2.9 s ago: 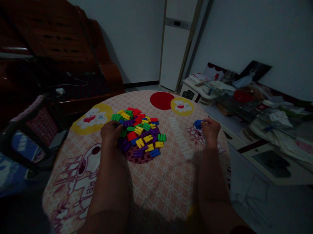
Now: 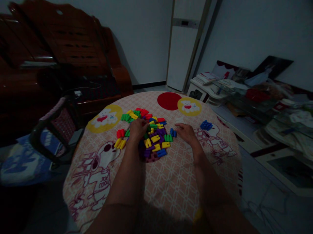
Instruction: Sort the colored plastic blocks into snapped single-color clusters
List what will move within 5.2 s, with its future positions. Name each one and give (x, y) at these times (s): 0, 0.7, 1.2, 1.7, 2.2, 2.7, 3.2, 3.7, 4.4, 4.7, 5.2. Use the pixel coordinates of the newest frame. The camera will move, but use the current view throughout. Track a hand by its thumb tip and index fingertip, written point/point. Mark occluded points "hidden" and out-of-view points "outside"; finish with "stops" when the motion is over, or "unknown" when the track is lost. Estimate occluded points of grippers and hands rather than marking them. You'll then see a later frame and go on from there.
blue plastic block: (173, 133) (180, 136) (220, 126) (215, 131) (213, 128) stops
blue plastic block: hidden hidden hidden hidden hidden hidden (155, 120) (171, 126) (210, 128) hidden hidden
blue plastic block: (163, 123) (163, 123) (163, 123) (163, 123) (163, 123) (163, 123) (163, 123) (163, 123) (163, 123) (163, 123) (168, 127)
green plastic block: (168, 138) (168, 138) (168, 138) (168, 138) (168, 138) (168, 138) (168, 138) (168, 138) (168, 138) (168, 138) (171, 144)
yellow plastic block: (166, 145) (166, 145) (166, 145) (166, 145) (166, 145) (166, 145) (166, 145) (166, 145) (166, 145) (166, 145) (169, 152)
left hand: (148, 124)/(148, 124) (149, 120)/(150, 122) (147, 124)/(149, 122) (148, 128)/(150, 125) (148, 128)/(151, 124) (147, 127)/(148, 124) (156, 122)/(155, 119) (172, 129)/(171, 125) (146, 120)/(147, 118) (163, 126)/(164, 121) (169, 130)/(170, 129)
right hand: (176, 130)/(173, 126) (180, 135)/(178, 133) (219, 127)/(220, 127) (213, 133)/(215, 130) (210, 132)/(211, 128) (212, 131)/(212, 126) unknown

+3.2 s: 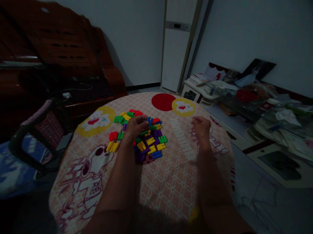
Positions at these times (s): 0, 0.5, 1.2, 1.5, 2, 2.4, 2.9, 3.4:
blue plastic block: (149, 121) (166, 127) (204, 127) hidden hidden hidden hidden hidden
blue plastic block: (158, 123) (158, 123) (158, 123) (158, 123) (163, 128) (168, 132) (190, 124) (200, 126)
green plastic block: (163, 139) (163, 139) (163, 139) (163, 139) (166, 145) (167, 151) stops
yellow plastic block: (161, 147) (161, 147) (161, 147) (161, 147) (164, 153) (167, 159) stops
left hand: (150, 123)/(149, 120) (166, 130)/(165, 126) (140, 121)/(141, 120) (158, 127)/(158, 122) (163, 131)/(165, 130) (163, 132)/(165, 132) (149, 129)/(150, 127) (139, 126)/(138, 124)

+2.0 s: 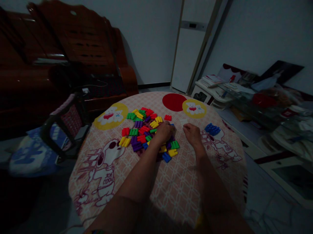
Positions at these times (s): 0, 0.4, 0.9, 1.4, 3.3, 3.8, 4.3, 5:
blue plastic block: (173, 127) (177, 132) (201, 126) (212, 129) hidden hidden hidden hidden
green plastic block: (175, 145) (176, 151) stops
yellow plastic block: (173, 153) (175, 159) stops
left hand: (173, 131)/(174, 130) (172, 131)/(175, 132) (160, 127)/(160, 125) (150, 124)/(149, 122) (148, 123)/(148, 122) (146, 122)/(147, 121) (139, 118)/(140, 116) (142, 118)/(142, 117)
right hand: (185, 128)/(182, 127) (179, 134)/(177, 132) (202, 128)/(201, 126) (210, 131)/(211, 130) (224, 130)/(220, 134) (216, 126)/(213, 129) (144, 149)/(143, 149) (159, 131)/(158, 133)

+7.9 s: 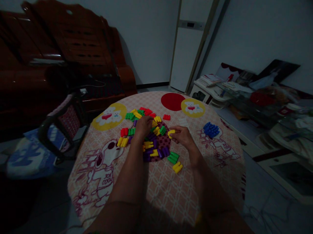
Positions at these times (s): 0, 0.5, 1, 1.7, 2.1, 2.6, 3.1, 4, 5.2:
yellow plastic block: (171, 133) (184, 131) (184, 126) (186, 125) stops
yellow plastic block: hidden hidden hidden (167, 124) (177, 122) (191, 126) stops
yellow plastic block: (157, 119) (157, 119) (157, 119) (157, 119) (157, 119) (157, 119) (159, 120) (161, 123) (195, 129)
left hand: (151, 122)/(153, 120) (154, 125)/(154, 122) (154, 125)/(153, 120) (166, 124)/(165, 122) (164, 123)/(164, 124) (156, 121)/(156, 120) (156, 123)/(160, 116) (162, 123)/(160, 122) (167, 119)/(167, 120)
right hand: (171, 135)/(169, 130) (187, 129)/(183, 127) (186, 127)/(185, 128) (170, 130)/(168, 123) (180, 124)/(178, 124) (193, 127)/(191, 128) (193, 124)/(193, 122) (197, 122)/(194, 121) (196, 133)/(195, 128)

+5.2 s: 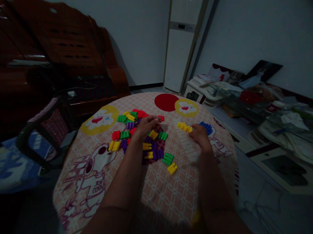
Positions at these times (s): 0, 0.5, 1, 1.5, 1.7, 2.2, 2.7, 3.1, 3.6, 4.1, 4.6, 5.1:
yellow plastic block: (153, 135) (153, 135) (153, 135) (166, 125) (171, 127) (172, 126) (172, 130) (179, 135) (179, 134) (182, 134) (185, 131) (185, 132)
left hand: (160, 120)/(160, 121) (155, 119)/(154, 119) (152, 130)/(152, 129) (165, 127)/(164, 124) (172, 127)/(168, 126) (171, 126)/(169, 128) (173, 131)/(171, 132) (175, 136)/(177, 136) (174, 136)/(176, 133) (175, 137)/(178, 134) (176, 137)/(178, 135) (162, 128)/(163, 126)
right hand: (190, 133)/(189, 128) (185, 132)/(185, 131) (186, 125)/(188, 124) (178, 126)/(178, 126) (174, 128)/(174, 130) (172, 127)/(173, 127) (174, 127)/(176, 131) (182, 135)/(180, 134) (187, 136)/(186, 136) (186, 137)/(185, 137) (187, 134)/(188, 133) (189, 132)/(190, 133)

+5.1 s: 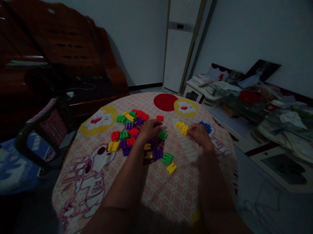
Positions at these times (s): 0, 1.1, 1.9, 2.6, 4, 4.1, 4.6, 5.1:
yellow plastic block: (129, 117) (131, 119) (155, 126) (168, 132) (180, 129) stops
left hand: (161, 128)/(163, 126) (128, 112)/(125, 111) (155, 126)/(155, 126) (166, 131)/(168, 128) (179, 134)/(178, 123) (179, 133)/(177, 122) (154, 137)/(153, 134) (153, 135)/(156, 135)
right hand: (188, 132)/(189, 133) (166, 137)/(168, 140) (165, 133)/(164, 133) (169, 133)/(169, 134) (189, 122)/(184, 125) stops

